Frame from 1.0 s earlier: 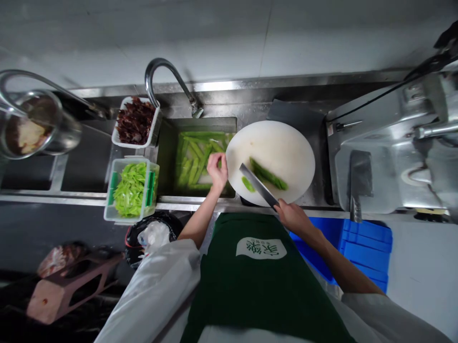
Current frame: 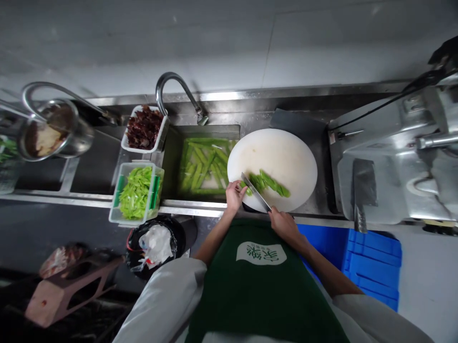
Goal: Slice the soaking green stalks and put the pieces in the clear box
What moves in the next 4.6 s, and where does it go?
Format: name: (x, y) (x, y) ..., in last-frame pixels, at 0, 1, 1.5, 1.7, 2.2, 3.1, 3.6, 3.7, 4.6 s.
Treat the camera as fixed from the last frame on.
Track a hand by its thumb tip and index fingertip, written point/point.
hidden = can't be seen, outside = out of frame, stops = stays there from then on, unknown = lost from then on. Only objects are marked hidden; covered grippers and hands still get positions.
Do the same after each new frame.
steel cleaver with black handle: (259, 195) (255, 193) (255, 194) (252, 192) (253, 192) (251, 192) (249, 191) (250, 191) (258, 199)
left hand: (248, 186)/(243, 183) (246, 189)/(250, 189) (245, 190)/(249, 190) (245, 191)/(249, 191) (244, 192)/(249, 191) (243, 192)/(248, 191) (243, 193)/(248, 192) (244, 194)/(248, 194) (270, 164)/(268, 161)
right hand: (270, 213)/(271, 215) (268, 213)/(268, 211) (266, 214)/(266, 211) (264, 211)/(264, 210) (264, 212)/(264, 210) (261, 211)/(263, 212) (261, 209)/(262, 210) (261, 207)/(263, 209) (268, 212)/(269, 214)

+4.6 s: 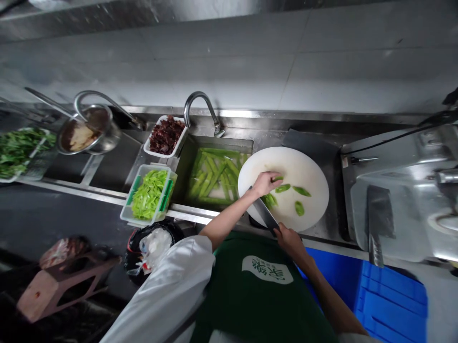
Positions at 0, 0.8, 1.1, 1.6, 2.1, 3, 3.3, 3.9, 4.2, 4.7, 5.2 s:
steel cleaver with black handle: (266, 213) (267, 208) (267, 209) (264, 204) (262, 204) (261, 205) (259, 203) (259, 202) (261, 204) (260, 206) (268, 211)
left hand: (281, 180)/(279, 177) (256, 201)/(257, 204) (258, 202)/(260, 203) (257, 202)/(260, 202) (255, 203)/(259, 203) (253, 205)/(258, 203) (253, 207)/(258, 206) (253, 207)/(258, 206) (254, 207)/(258, 206) (273, 180)/(275, 178) unknown
right hand: (276, 229)/(277, 231) (276, 228)/(277, 229) (277, 231)/(277, 230) (275, 226)/(275, 228) (271, 225)/(272, 227) (269, 224)/(270, 226) (267, 222)/(268, 224) (268, 223)/(269, 225) (270, 224)/(271, 226) (269, 224)/(270, 224) (276, 226)/(276, 226)

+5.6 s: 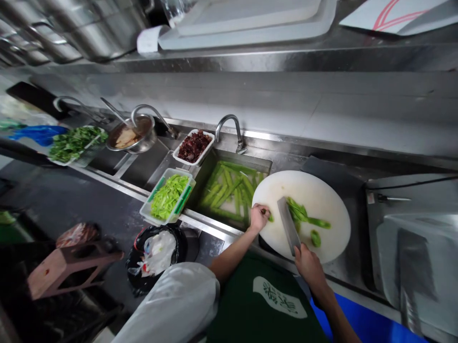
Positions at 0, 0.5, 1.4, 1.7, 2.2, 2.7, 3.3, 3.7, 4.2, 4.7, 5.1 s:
steel cleaver with black handle: (291, 231) (280, 227) (279, 226) (278, 226) (276, 225) (275, 226) (276, 226) (276, 228) (279, 231) (282, 230) (271, 231)
left hand: (266, 211)/(268, 209) (269, 217)/(272, 220) (268, 217)/(272, 217) (267, 218)/(271, 217) (265, 218)/(269, 217) (265, 219)/(269, 218) (264, 221)/(269, 220) (264, 221)/(269, 220) (264, 221)/(269, 220) (271, 207)/(274, 206) (321, 221)/(330, 222)
right hand: (295, 247)/(295, 251) (292, 251)/(290, 254) (290, 249)/(289, 251) (290, 250)/(289, 250) (288, 249)/(287, 250) (288, 250)/(286, 251) (287, 249)/(287, 252) (287, 251)/(287, 254) (291, 253)/(292, 257) (294, 253)/(295, 257) (285, 257)/(286, 256)

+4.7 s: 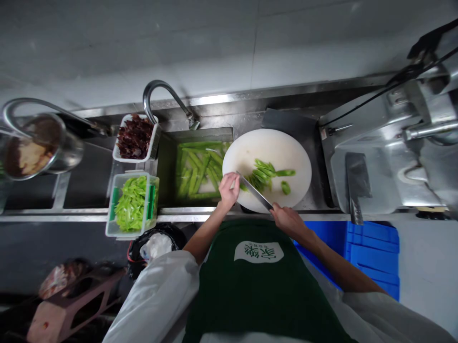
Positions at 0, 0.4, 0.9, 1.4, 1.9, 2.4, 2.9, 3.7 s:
steel cleaver with black handle: (258, 194) (249, 199) (265, 192) (260, 196) (258, 198) (256, 195) stops
long green stalk chunk: (286, 172) (289, 170) (237, 180) (248, 192) stops
left hand: (241, 179)/(244, 176) (289, 173)/(296, 171) (242, 176)/(235, 178) (246, 190)/(249, 191) (246, 190)/(250, 190) stops

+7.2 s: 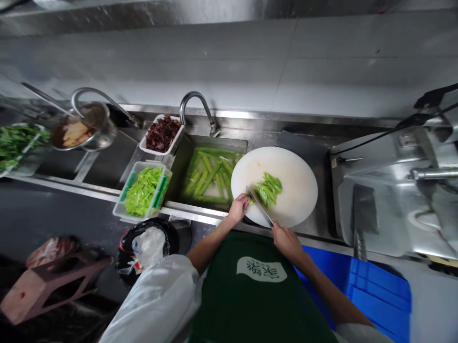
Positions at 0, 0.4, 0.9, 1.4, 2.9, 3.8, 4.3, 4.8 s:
steel cleaver with black handle: hidden (262, 210) (260, 208) (262, 210) (259, 210) (260, 211) (273, 208) (312, 216)
left hand: (250, 200)/(251, 203) (249, 200)/(253, 203) (249, 201)/(253, 201) (248, 203)/(253, 201) (246, 205)/(251, 203) (247, 205)/(251, 204) (276, 221)/(282, 203) (264, 209)/(268, 187)

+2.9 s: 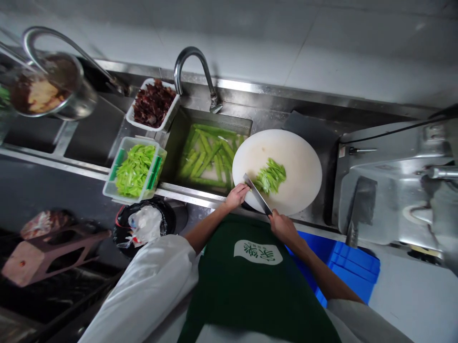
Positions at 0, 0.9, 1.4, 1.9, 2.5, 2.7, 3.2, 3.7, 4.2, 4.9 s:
steel cleaver with black handle: (260, 197) (262, 198) (276, 197) (314, 207) (295, 187) (282, 184) (280, 185) (158, 178) (133, 180) (152, 182)
pile of sliced green stalk pieces: (270, 176) (270, 176) (270, 176) (273, 176) (276, 174) (277, 172) (281, 170) (148, 169) (122, 168) (139, 169)
left hand: (247, 191)/(252, 190) (248, 191)/(252, 190) (280, 211)/(288, 193) (265, 196)/(272, 173) (280, 190)/(278, 169) (282, 188)/(279, 169) (286, 183)/(284, 166) (162, 172)/(154, 161) (131, 169)/(133, 156) (146, 165)/(147, 154)
right hand: (270, 216)/(272, 218) (274, 217)/(275, 219) (294, 218)/(294, 214) (326, 229)/(325, 230) (294, 201)/(297, 206) (281, 199)/(284, 202) (274, 199)/(278, 205) (164, 197)/(170, 197) (133, 188)/(134, 186) (146, 201)/(159, 202)

